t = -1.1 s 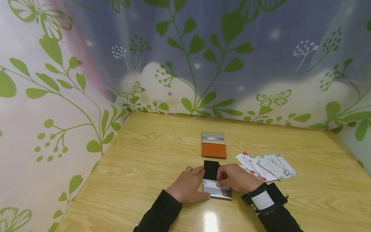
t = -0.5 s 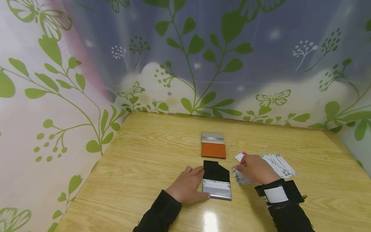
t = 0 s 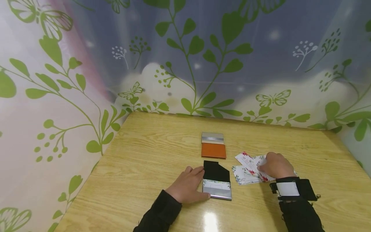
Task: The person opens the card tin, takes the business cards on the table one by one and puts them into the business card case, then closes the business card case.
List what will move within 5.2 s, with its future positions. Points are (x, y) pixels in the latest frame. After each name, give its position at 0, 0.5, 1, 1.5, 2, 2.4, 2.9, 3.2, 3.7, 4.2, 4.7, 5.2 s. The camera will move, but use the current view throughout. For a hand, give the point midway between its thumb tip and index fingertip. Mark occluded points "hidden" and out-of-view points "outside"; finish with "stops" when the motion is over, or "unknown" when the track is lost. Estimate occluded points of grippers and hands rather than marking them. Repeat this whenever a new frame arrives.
white business card with green leaf print: hidden (266, 158) (238, 161) (218, 176) (218, 182) (218, 180) (214, 184) (217, 185) (217, 185) (217, 185) (217, 185) hidden
white business card with red flowers: (263, 169) (263, 169) (263, 169) (263, 169) (263, 169) (263, 169) (263, 169) (263, 169) (263, 169) (265, 166) (232, 163) (218, 178)
right hand: (259, 164) (260, 152) (236, 148) (217, 168) (218, 176) (218, 175) (215, 181) (220, 171) (261, 166) (263, 158) (235, 159) (221, 173)

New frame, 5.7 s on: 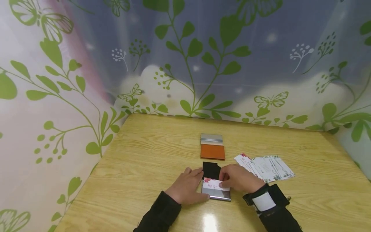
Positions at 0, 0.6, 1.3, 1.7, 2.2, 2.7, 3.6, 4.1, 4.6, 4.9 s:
white business card with small leaf sprigs: (266, 168) (266, 168) (266, 168) (266, 164) (227, 172) (219, 175) (215, 185) stops
right hand: (219, 181) (225, 171) (264, 166) (264, 157) (226, 163) (217, 166) (213, 180) (218, 172) (262, 165) (265, 165)

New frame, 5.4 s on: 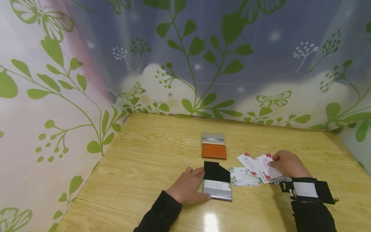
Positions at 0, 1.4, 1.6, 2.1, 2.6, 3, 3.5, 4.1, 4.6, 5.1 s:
white business card with red flowers: (269, 167) (217, 178) (217, 179) (217, 182) (216, 185) (212, 184) stops
white business card with yellow-green swoosh: hidden (265, 168) (265, 168) (265, 168) (265, 168) (265, 170) (264, 172) (259, 164) (229, 167) (220, 177)
right hand: (267, 160) (217, 168) (216, 170) (216, 178) (217, 179) (244, 161) (258, 162) (256, 154) (225, 158) (212, 167)

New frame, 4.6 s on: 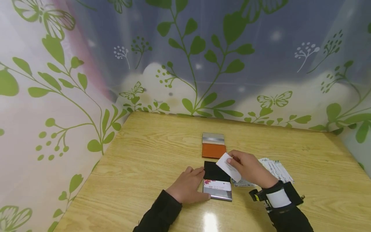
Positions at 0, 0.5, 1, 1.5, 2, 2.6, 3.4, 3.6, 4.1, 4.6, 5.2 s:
white business card with yellow-green swoosh: (229, 167) (220, 177) (221, 182) (221, 180) (220, 180) (222, 184) (220, 180) (219, 182) (218, 181) (218, 183) (217, 185)
right hand: (225, 158) (213, 166) (211, 173) (213, 171) (214, 171) (214, 174) (214, 171) (213, 174) (212, 172) (212, 176) (224, 166)

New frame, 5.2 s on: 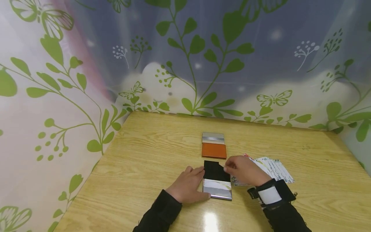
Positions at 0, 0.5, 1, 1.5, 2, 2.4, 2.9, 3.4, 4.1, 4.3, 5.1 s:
white business card with yellow-green swoosh: (264, 171) (264, 171) (264, 171) (264, 171) (266, 168) (270, 167) (267, 157) (223, 177) (218, 180) (217, 181) (213, 184)
right hand: (224, 165) (276, 161) (280, 165) (276, 165) (264, 161) (270, 160) (263, 150) (218, 166) (212, 173) unknown

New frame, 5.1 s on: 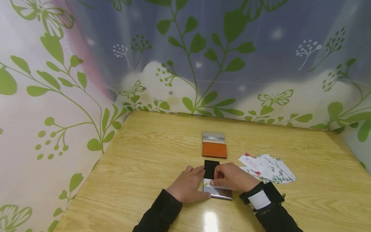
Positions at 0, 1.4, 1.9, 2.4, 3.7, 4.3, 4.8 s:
white business card with red flowers: (251, 162) (251, 162) (219, 172) (218, 180) (218, 184) stops
right hand: (212, 177) (250, 156) (221, 163) (218, 171) (252, 165) stops

